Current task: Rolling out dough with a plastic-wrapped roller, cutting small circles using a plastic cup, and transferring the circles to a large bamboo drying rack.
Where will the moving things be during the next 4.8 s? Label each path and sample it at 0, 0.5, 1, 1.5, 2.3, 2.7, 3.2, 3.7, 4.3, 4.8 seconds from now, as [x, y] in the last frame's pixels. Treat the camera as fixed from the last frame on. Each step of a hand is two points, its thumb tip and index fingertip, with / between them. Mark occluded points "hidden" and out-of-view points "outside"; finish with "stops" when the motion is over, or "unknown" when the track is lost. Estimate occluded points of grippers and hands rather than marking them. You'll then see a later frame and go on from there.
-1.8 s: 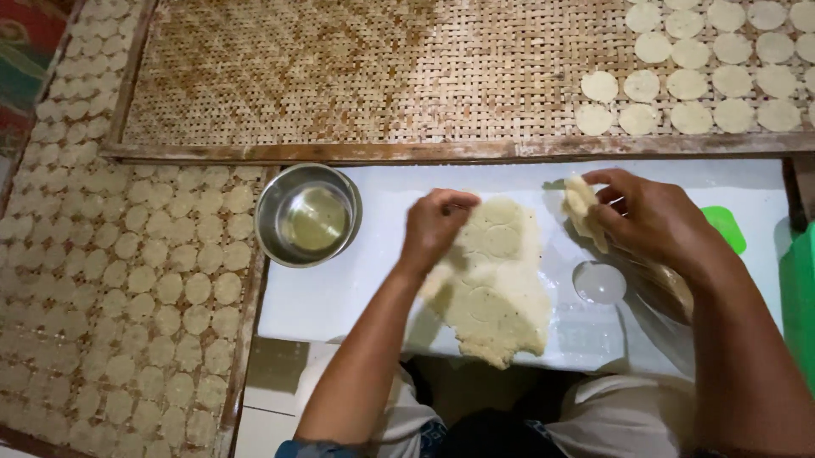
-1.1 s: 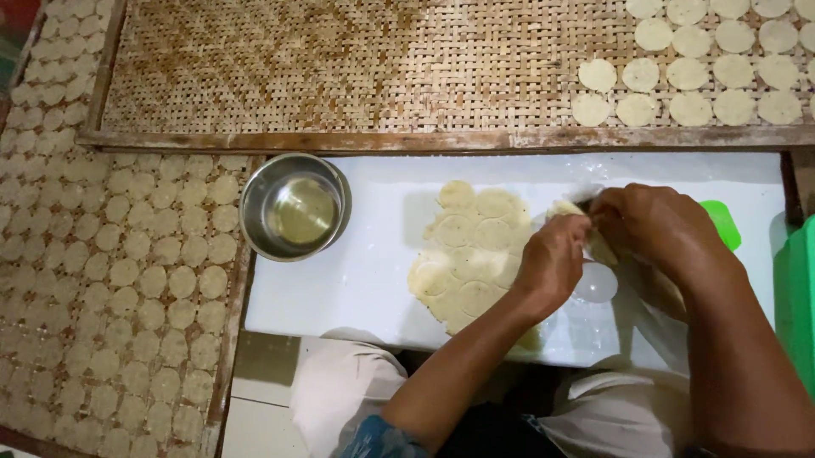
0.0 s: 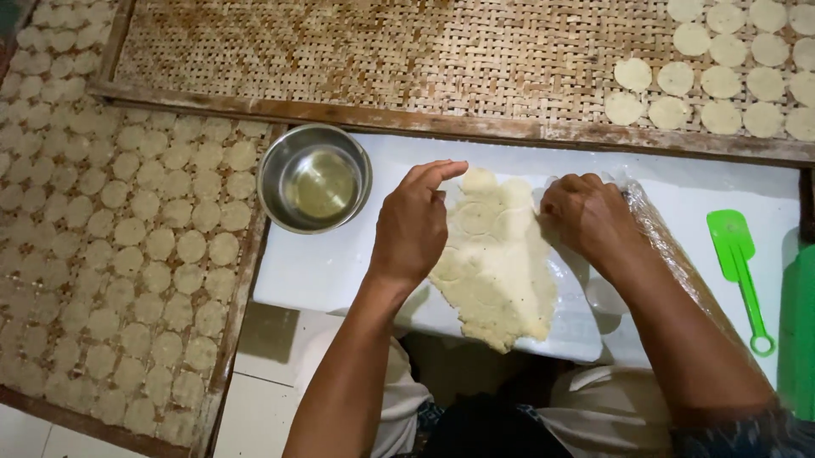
rolled dough sheet: [497, 270] [497, 270] [497, 270] [497, 270] [486, 276] [487, 279] [478, 283] [483, 287] [475, 288] [462, 292]
left hand: [436, 195]/[468, 164] [438, 200]/[452, 168] [444, 204]/[455, 169] [445, 196]/[459, 163] [446, 201]/[457, 165] [450, 204]/[461, 166] [452, 205]/[462, 165] [453, 206]/[460, 167] [454, 209]/[461, 171] [459, 212]/[459, 172]
right hand: [550, 214]/[548, 208] [574, 240]/[559, 231] [584, 263]/[576, 260] [547, 280]/[544, 265] [538, 302]/[534, 295] [544, 286]/[545, 261] [528, 296]/[529, 282] [535, 307]/[547, 292] [536, 313]/[529, 297] [518, 344]/[508, 327]

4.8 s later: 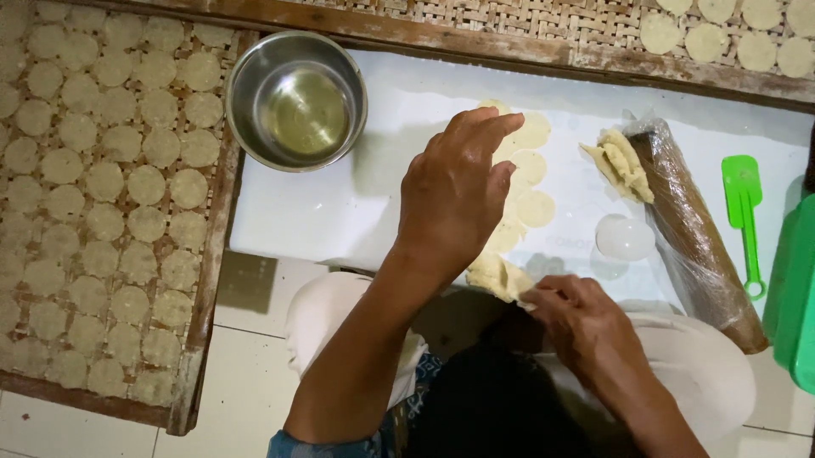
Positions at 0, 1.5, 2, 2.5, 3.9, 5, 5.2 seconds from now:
rolled dough sheet: [499, 272] [432, 237] [607, 172] [740, 123] [639, 153] stops
left hand: [502, 174]/[511, 123] [434, 128]/[430, 76] [435, 132]/[435, 82] [454, 138]/[455, 89] [481, 151]/[461, 155] [482, 160]/[474, 149] [481, 162]/[474, 148]
right hand: [536, 317]/[526, 298] [486, 247]/[458, 210] unknown

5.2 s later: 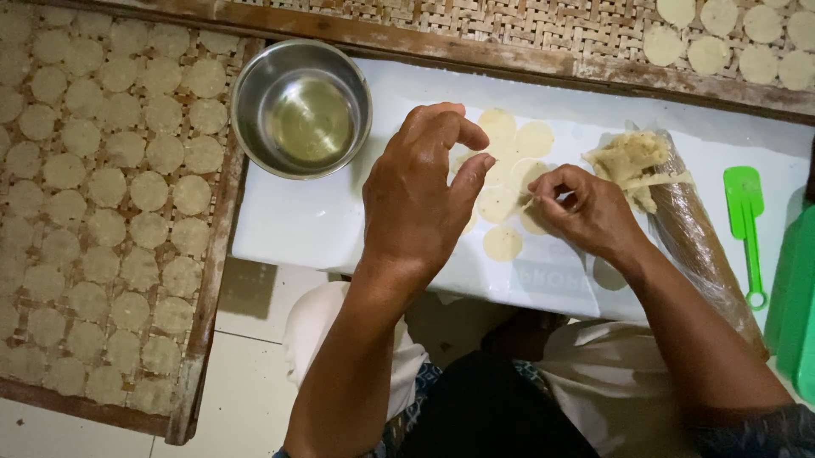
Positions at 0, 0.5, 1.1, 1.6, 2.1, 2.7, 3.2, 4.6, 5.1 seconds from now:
thin dough strip: [527, 197] [543, 177] [526, 138] hidden hidden hidden hidden hidden hidden
right hand: [538, 206]/[545, 205] [571, 183]/[562, 179] [544, 143]/[541, 132] [696, 121]/[724, 101] [592, 168]/[581, 152] [523, 152]/[526, 143] [512, 170]/[511, 157] [515, 153]/[519, 141] [492, 123]/[493, 123]

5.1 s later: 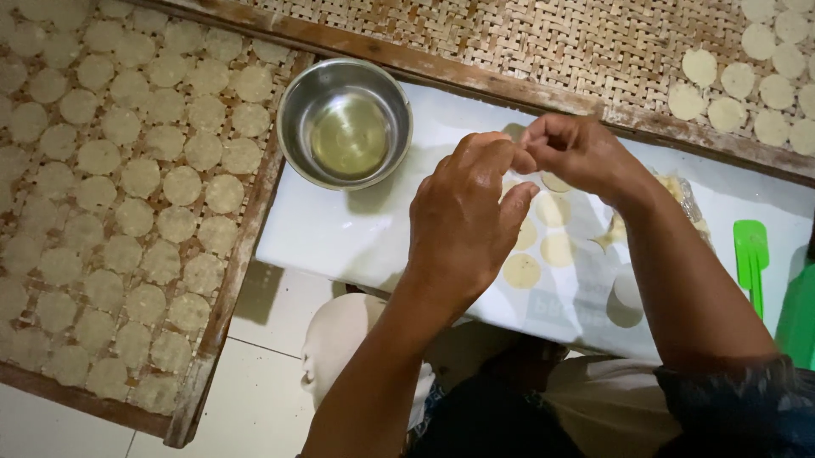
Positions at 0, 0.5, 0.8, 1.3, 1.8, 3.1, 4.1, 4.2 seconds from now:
small dough circle: hidden [526, 143] [561, 143] [541, 155] [565, 188] [627, 270] [640, 244] [638, 253]
small ragged dough scrap: hidden [542, 122] [572, 116] [565, 115] [624, 163] outside [694, 227] hidden
left hand: [525, 195]/[522, 172] [487, 183]/[511, 154] [476, 149]/[483, 120] [541, 185]/[557, 132] [548, 227]/[567, 170] [607, 288]/[637, 254] [616, 197]/[635, 220] [624, 204]/[631, 231]
right hand: [522, 155]/[523, 155] [559, 119]/[551, 119] [595, 119]/[585, 117] [593, 117]/[582, 112] [651, 174]/[643, 156] outside [706, 219]/[680, 193] [689, 224]/[650, 211]

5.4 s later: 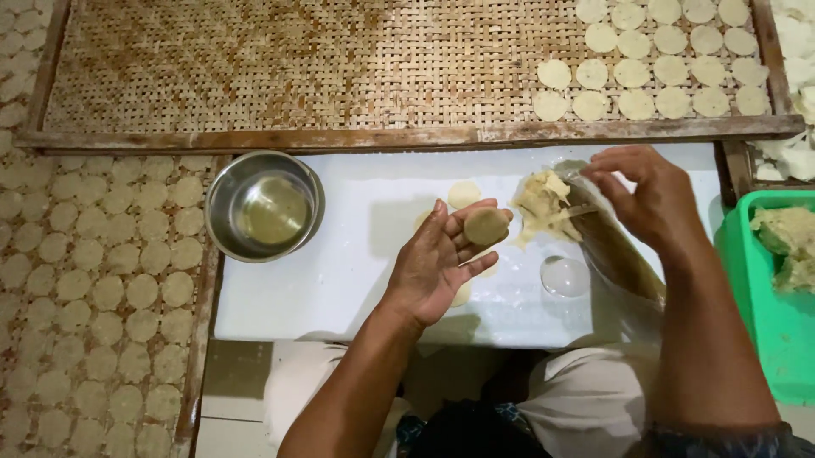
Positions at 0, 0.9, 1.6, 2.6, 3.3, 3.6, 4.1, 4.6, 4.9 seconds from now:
small dough circle: [485, 226] [478, 211] [478, 216] [559, 35] [588, 46] stops
small dough circle: [463, 195] [463, 195] [463, 195] [463, 195] [463, 195] [463, 195] [463, 195] [457, 214] [456, 214]
left hand: [438, 200]/[491, 203] [413, 197]/[475, 189] [428, 190]/[481, 193] [399, 208]/[449, 187] [401, 208]/[448, 192] [355, 206]/[393, 180] [304, 198]/[335, 169] [337, 214]/[354, 182] [340, 212]/[354, 181]
right hand: [592, 179]/[596, 172] [552, 198]/[541, 187] [479, 226]/[471, 208] [576, 24]/[580, 7] [608, 40]/[606, 24] [599, 49]/[599, 36] [562, 55]/[567, 50] [458, 226]/[470, 214] [461, 220]/[454, 200]

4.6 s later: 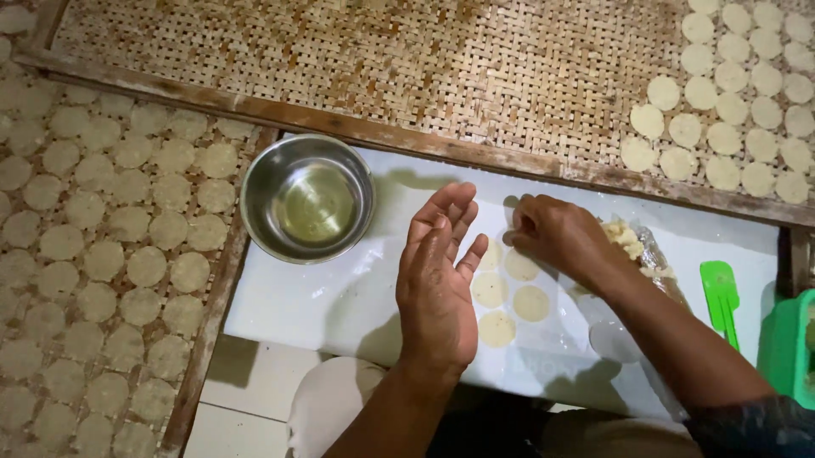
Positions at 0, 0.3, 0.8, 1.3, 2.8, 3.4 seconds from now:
small dough circle: [520, 233] [521, 234] [573, 166] [657, 15] [686, 39] [707, 46]
left hand: [440, 227]/[455, 191] [448, 227]/[457, 190] [461, 233]/[477, 196] [477, 232]/[490, 202] [453, 210]/[463, 184] [451, 224]/[463, 197]
right hand: [513, 244]/[529, 234] [520, 239]/[519, 217] [602, 158]/[594, 141] outside/[684, 8] [694, 67]/[690, 46] [714, 9]/[704, 12]

